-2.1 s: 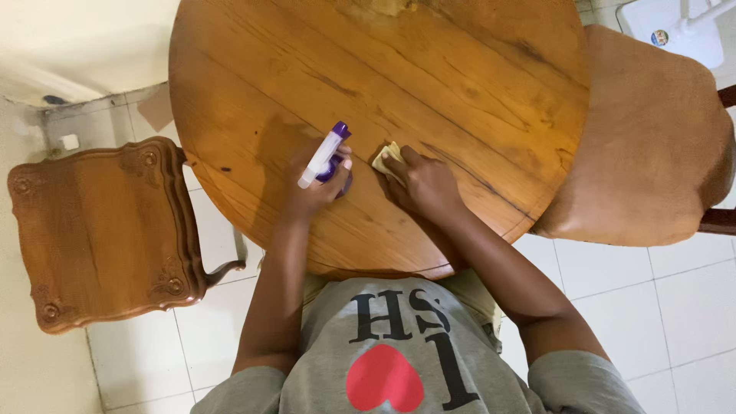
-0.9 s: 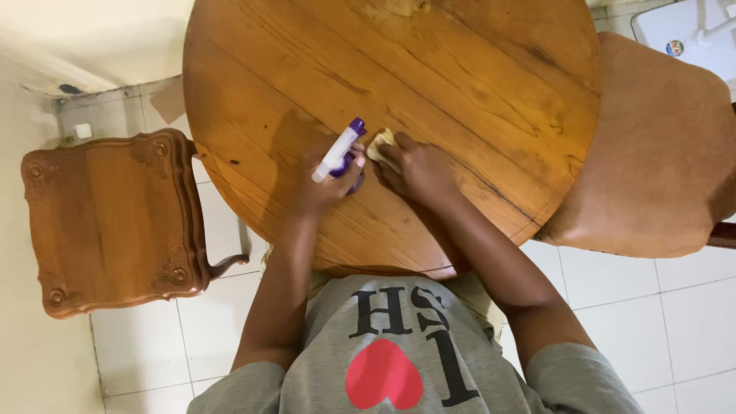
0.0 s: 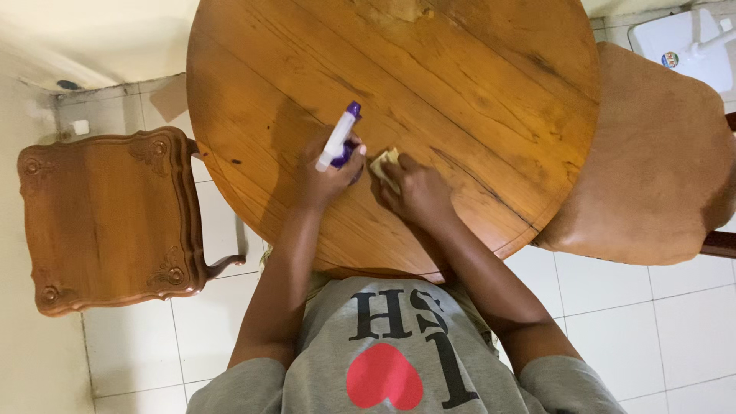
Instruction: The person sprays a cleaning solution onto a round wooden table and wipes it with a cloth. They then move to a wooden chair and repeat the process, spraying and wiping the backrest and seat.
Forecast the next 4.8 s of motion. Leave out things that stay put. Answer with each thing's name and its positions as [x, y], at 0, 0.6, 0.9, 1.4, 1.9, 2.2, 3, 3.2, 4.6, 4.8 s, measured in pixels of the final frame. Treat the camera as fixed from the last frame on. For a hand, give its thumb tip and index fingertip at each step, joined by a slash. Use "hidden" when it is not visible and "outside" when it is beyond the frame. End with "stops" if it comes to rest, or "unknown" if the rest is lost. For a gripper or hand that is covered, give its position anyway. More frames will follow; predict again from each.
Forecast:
purple and white spray bottle: [340, 143] [346, 133] [344, 138] [345, 149] [359, 156] [356, 157] [369, 166] [375, 167] [384, 172] [377, 169]
pale yellow cloth: [384, 166] [416, 160] [405, 176] [433, 173] [414, 215] [436, 199] [456, 221] [432, 237] [418, 228] [414, 184]
left hand: [363, 150]/[353, 142] [365, 139]/[358, 129] [366, 141]/[357, 135] [368, 150]/[360, 143] [379, 160]/[374, 153] [378, 158]/[372, 151] [392, 169]/[385, 161] [397, 170]/[392, 162] [404, 178]/[398, 171] [399, 175]/[393, 168]
right hand: [382, 185]/[386, 168] [411, 176]/[415, 162] [401, 191]/[401, 177] [429, 187]/[432, 173] [410, 228]/[409, 215] [431, 213]/[435, 198] [449, 238]/[453, 224] [427, 255]/[431, 236] [417, 248]/[413, 228] [411, 203]/[411, 181]

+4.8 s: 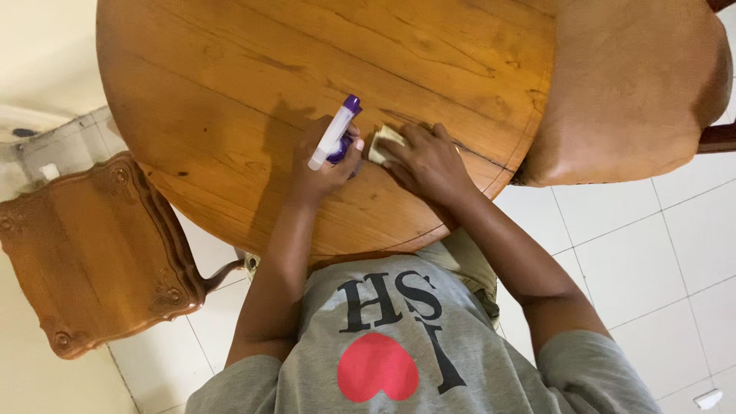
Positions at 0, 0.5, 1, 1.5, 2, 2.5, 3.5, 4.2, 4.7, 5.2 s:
purple and white spray bottle: [337, 139] [322, 137] [320, 137] [295, 141] [293, 136] [286, 138] [266, 134] [255, 130] [254, 135] [261, 140]
pale yellow cloth: [385, 145] [369, 214] [370, 170] [348, 170] [347, 185] [340, 168] [323, 116] [315, 138] [246, 79] [219, 26]
left hand: [361, 140]/[354, 135] [345, 135]/[338, 132] [342, 138]/[332, 129] [318, 139]/[311, 131] [316, 135]/[307, 129] [308, 136]/[299, 131] [288, 135]/[279, 128] [277, 127]/[268, 122] [273, 127]/[259, 129] [275, 132]/[260, 128]
right hand: [387, 167]/[381, 143] [380, 232]/[372, 219] [382, 189]/[367, 173] [357, 189]/[345, 172] [355, 200]/[345, 186] [340, 182]/[332, 166] [330, 139]/[316, 115] [327, 159]/[304, 127] [255, 99]/[228, 66] [225, 41]/[208, 5]

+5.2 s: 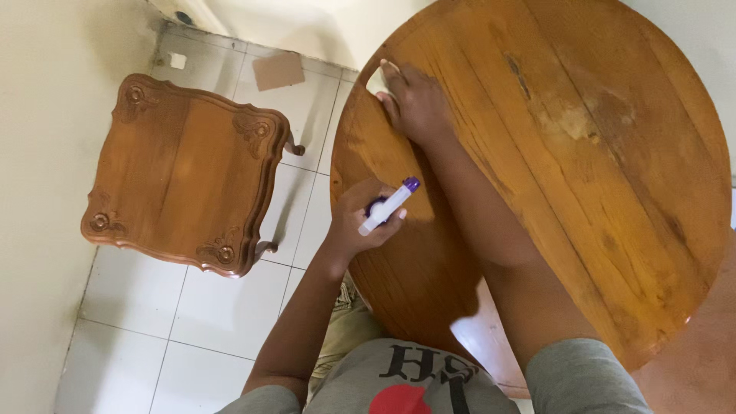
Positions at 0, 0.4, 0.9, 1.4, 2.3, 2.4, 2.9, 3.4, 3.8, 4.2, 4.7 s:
purple and white spray bottle: [386, 208] [384, 208] [377, 202] [377, 213] [440, 259] [452, 269] [481, 285] [489, 289] [492, 296] [495, 294] [495, 287]
pale yellow cloth: [381, 80] [380, 75] [387, 119] [404, 187] [518, 241] [520, 246] [538, 266] [538, 270] [542, 277] [538, 278] [533, 276]
left hand: [404, 209]/[393, 198] [403, 208]/[393, 203] [397, 206]/[389, 198] [400, 221]/[389, 201] [458, 273]/[451, 230] [471, 283]/[464, 238] [502, 304]/[489, 254] [503, 301]/[504, 269] [508, 306]/[508, 271] [509, 306]/[510, 270] [506, 300]/[515, 265]
right hand: [377, 93]/[383, 61] [378, 86]/[389, 55] [382, 136]/[397, 104] [398, 206]/[409, 174] [510, 248]/[532, 224] [514, 255]/[536, 230] [535, 277]/[558, 254] [543, 278]/[560, 264] [543, 291]/[560, 283] [538, 293]/[554, 286] [523, 297]/[540, 285]

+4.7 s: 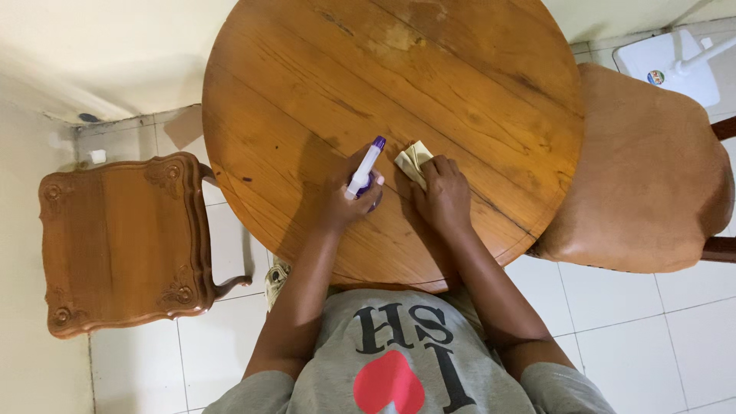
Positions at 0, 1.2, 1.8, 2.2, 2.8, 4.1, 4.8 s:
pale yellow cloth: [414, 162] [427, 170] [425, 177] [423, 176] [427, 167] [414, 158] [402, 151]
left hand: [379, 180]/[374, 145] [376, 169]/[379, 139] [377, 157]/[376, 128] [377, 159]/[378, 130] [386, 169]/[379, 138] [392, 186]/[366, 179] [388, 184]/[369, 168]
right hand: [414, 185]/[422, 168] [413, 187]/[413, 155] [409, 198]/[408, 164] [406, 200]/[406, 164] [429, 177]/[428, 166] [418, 162]/[413, 153] [405, 159]/[400, 151]

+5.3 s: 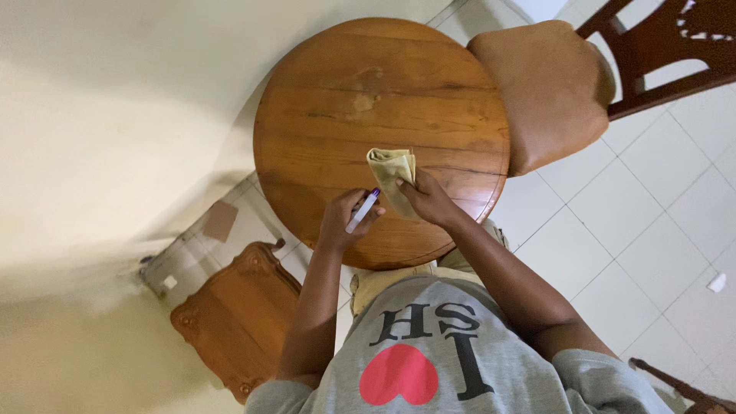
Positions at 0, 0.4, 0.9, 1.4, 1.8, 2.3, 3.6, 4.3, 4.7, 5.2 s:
purple and white spray bottle: [363, 210] [351, 205] [365, 192] [461, 159] [545, 165] [649, 164] outside outside outside outside
pale yellow cloth: [393, 177] [388, 179] [401, 162] [505, 136] [591, 159] [695, 188] outside outside outside outside
left hand: [390, 210]/[371, 206] [377, 204]/[355, 206] [390, 193]/[378, 183] [490, 161]/[466, 156] [576, 169]/[561, 164] [686, 171]/[661, 168] outside outside outside outside
right hand: [399, 181]/[393, 173] [397, 187]/[391, 176] [408, 170]/[402, 161] [509, 146]/[499, 131] [599, 165]/[592, 148] [702, 194]/[697, 179] outside outside outside outside

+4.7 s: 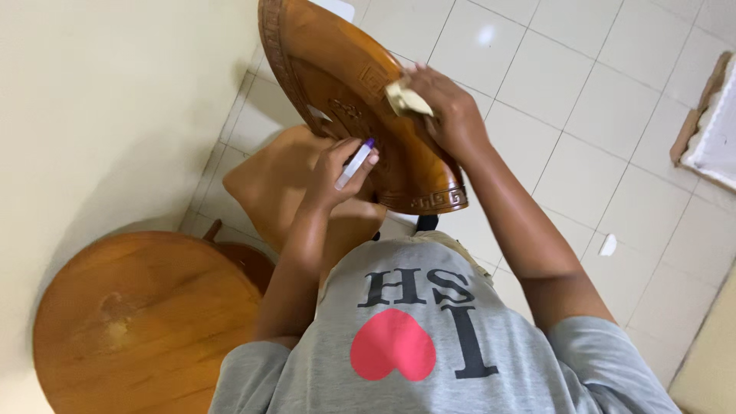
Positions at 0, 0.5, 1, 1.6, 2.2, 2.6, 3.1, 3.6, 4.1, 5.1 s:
purple and white spray bottle: [355, 163] [362, 148] [369, 150] [364, 160] [362, 164] [358, 166] [345, 165] [348, 164] [343, 151] [335, 153]
pale yellow cloth: [409, 99] [426, 121] [435, 153] [391, 96] [397, 85] [390, 77] [392, 105] [421, 149] [387, 74] [386, 91]
left hand: [378, 156]/[372, 155] [382, 135]/[377, 135] [384, 135]/[380, 130] [376, 143]/[367, 129] [373, 144]/[369, 140] [367, 145]/[360, 140] [355, 142]/[346, 138] [357, 143]/[347, 141] [355, 132]/[350, 135] [353, 140]/[347, 140]
right hand: [409, 105]/[403, 81] [426, 139]/[398, 118] [450, 157]/[428, 144] [407, 114]/[379, 102] [387, 106]/[366, 96] [378, 115]/[357, 96] [388, 143]/[362, 128] [427, 157]/[399, 165] [401, 94]/[378, 77] [404, 109]/[384, 82]

